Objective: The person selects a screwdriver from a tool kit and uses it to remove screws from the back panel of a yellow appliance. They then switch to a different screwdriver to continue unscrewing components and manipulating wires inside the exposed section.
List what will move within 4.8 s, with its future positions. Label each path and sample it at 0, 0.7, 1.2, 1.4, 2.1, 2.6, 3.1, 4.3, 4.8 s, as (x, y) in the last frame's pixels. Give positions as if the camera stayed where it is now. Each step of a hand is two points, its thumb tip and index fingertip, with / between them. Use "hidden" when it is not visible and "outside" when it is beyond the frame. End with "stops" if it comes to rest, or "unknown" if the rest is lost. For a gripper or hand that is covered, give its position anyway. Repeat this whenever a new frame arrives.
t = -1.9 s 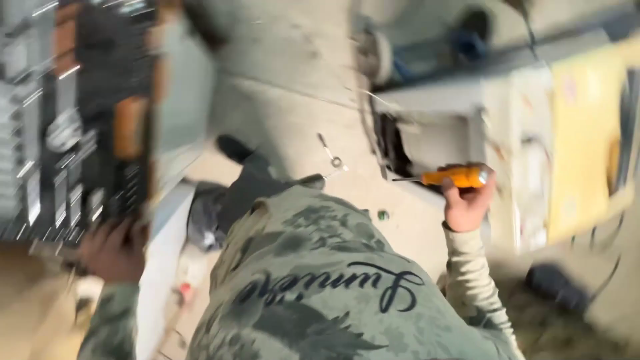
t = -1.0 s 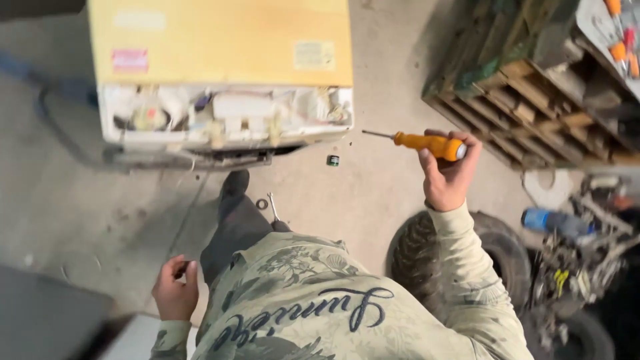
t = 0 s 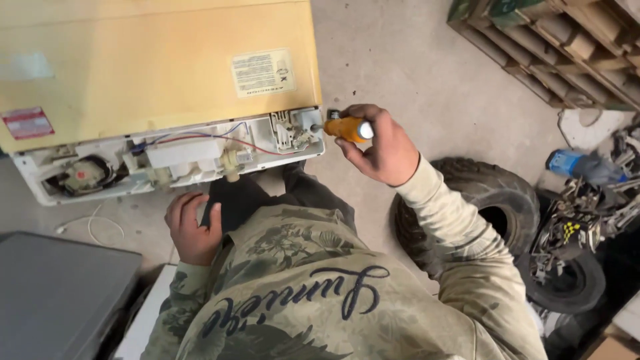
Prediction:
orange-handled screwdriver: (344, 128) (331, 128) (335, 124) (335, 124) (343, 124) (340, 124) (332, 126) (325, 127) (340, 133)
left hand: (218, 206)/(205, 198) (211, 215)/(203, 208) (210, 214)/(203, 208) (211, 209)/(206, 203) (211, 194)/(205, 189) (209, 196)/(204, 192) (209, 201)/(204, 196) (208, 183)/(203, 177) (203, 185)/(198, 179)
right hand: (341, 144)/(359, 114) (333, 144)/(340, 119) (333, 142)/(348, 111) (333, 142)/(347, 110) (339, 142)/(357, 113) (339, 141)/(349, 114) (336, 142)/(342, 115) (328, 148)/(342, 128) (351, 158)/(356, 127)

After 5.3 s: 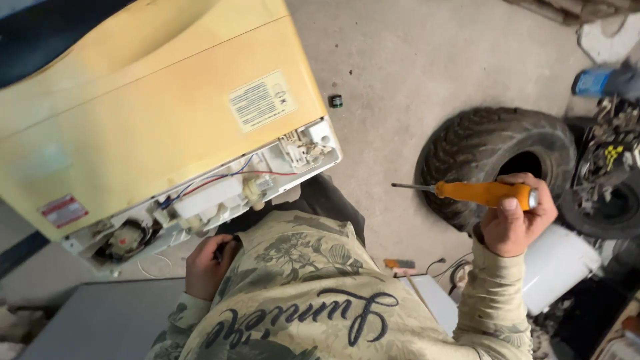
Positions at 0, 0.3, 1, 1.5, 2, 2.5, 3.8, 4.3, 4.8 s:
orange-handled screwdriver: (470, 192) (469, 215) (492, 233) (556, 219) (639, 128) outside outside outside outside
left hand: (234, 245)/(228, 236) (239, 239)/(234, 233) (300, 222)/(298, 233) (441, 162)/(421, 170) (569, 4)/outside outside outside outside outside
right hand: (512, 202)/(505, 186) (520, 225)/(499, 214) (467, 222)/(451, 210) (507, 224)/(498, 214) (587, 145)/(581, 140) outside outside outside outside

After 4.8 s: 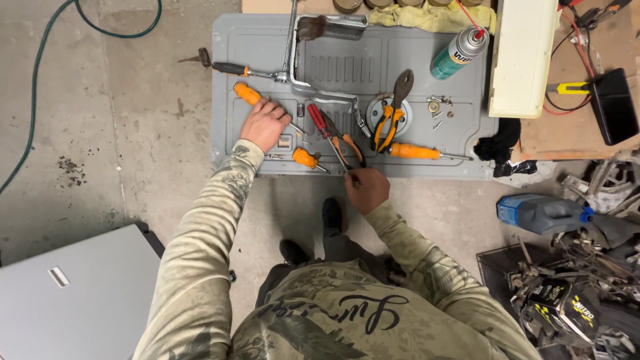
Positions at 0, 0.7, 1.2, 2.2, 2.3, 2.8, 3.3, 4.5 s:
red-handled screwdriver: (324, 130) (296, 281) outside outside outside outside outside hidden
left hand: (282, 122)/(286, 119) (284, 297)/(288, 285) outside outside outside outside outside outside
right hand: (347, 175)/(352, 173) (309, 282)/(293, 256) outside outside outside outside outside outside

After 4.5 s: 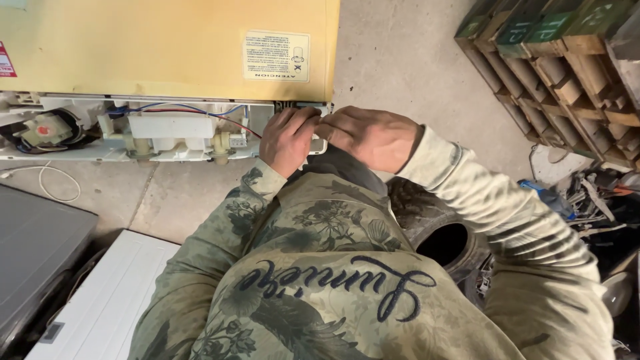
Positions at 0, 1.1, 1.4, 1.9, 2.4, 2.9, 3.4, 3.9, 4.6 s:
red-handled screwdriver: hidden hidden (324, 133) (328, 130) (331, 129) (334, 127) (343, 113) (322, 117) hidden
left hand: (309, 129)/(318, 118) (310, 128)/(318, 118) (312, 131)/(320, 122) (310, 130)/(315, 118) (315, 136)/(320, 124) (319, 133)/(323, 123) (319, 129)/(320, 129) (323, 136)/(320, 104) (322, 135)/(317, 99)
right hand: (348, 147)/(321, 125) (350, 142)/(325, 119) (332, 147)/(345, 132) (328, 140)/(315, 116) (337, 142)/(336, 131) (333, 139)/(361, 130) (340, 113)/(382, 121) (351, 122)/(326, 117) (347, 130)/(339, 119)

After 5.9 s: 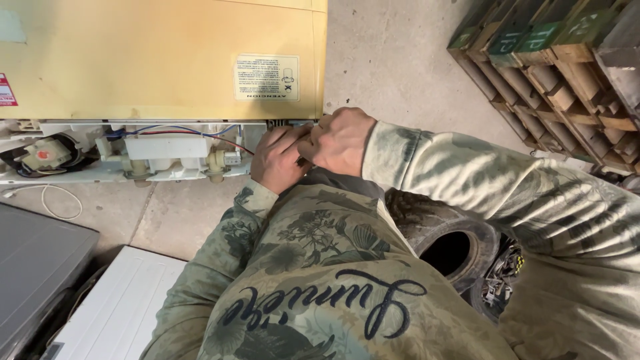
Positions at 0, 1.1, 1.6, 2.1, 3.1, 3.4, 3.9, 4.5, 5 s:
red-handled screwdriver: hidden hidden hidden (331, 151) (321, 156) hidden hidden hidden (308, 145)
left hand: (311, 153)/(309, 139) (307, 155)/(309, 136) (306, 150)/(309, 138) (315, 158)/(302, 121) (317, 155)/(302, 122) (315, 154)/(306, 126) (307, 150)/(309, 137) (308, 148)/(311, 136) (311, 145)/(315, 140)
right hand: (322, 156)/(319, 147) (320, 164)/(312, 152) (317, 165)/(307, 150) (343, 163)/(334, 143) (322, 149)/(319, 141) (321, 156)/(318, 144) (322, 161)/(314, 145) (320, 157)/(313, 140) (324, 159)/(322, 144)

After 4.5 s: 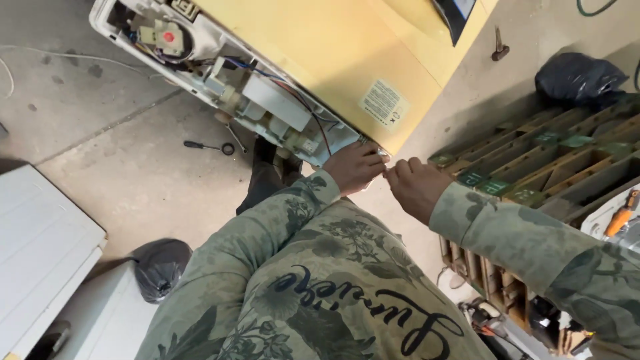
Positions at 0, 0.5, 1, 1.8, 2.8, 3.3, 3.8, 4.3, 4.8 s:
red-handled screwdriver: hidden (388, 172) (397, 176) (411, 172) hidden hidden hidden hidden (396, 180)
left hand: (371, 175)/(380, 167) (374, 174)/(382, 171) (378, 173)/(383, 169) (378, 179)/(392, 159) (375, 177)/(387, 165) stops
right hand: (396, 186)/(393, 171) (397, 190)/(398, 178) (397, 180)/(410, 174) (429, 195)/(419, 176) (414, 192)/(413, 182) (405, 190)/(405, 184) (397, 189)/(396, 183) (401, 195)/(398, 181) (398, 191)/(400, 172)

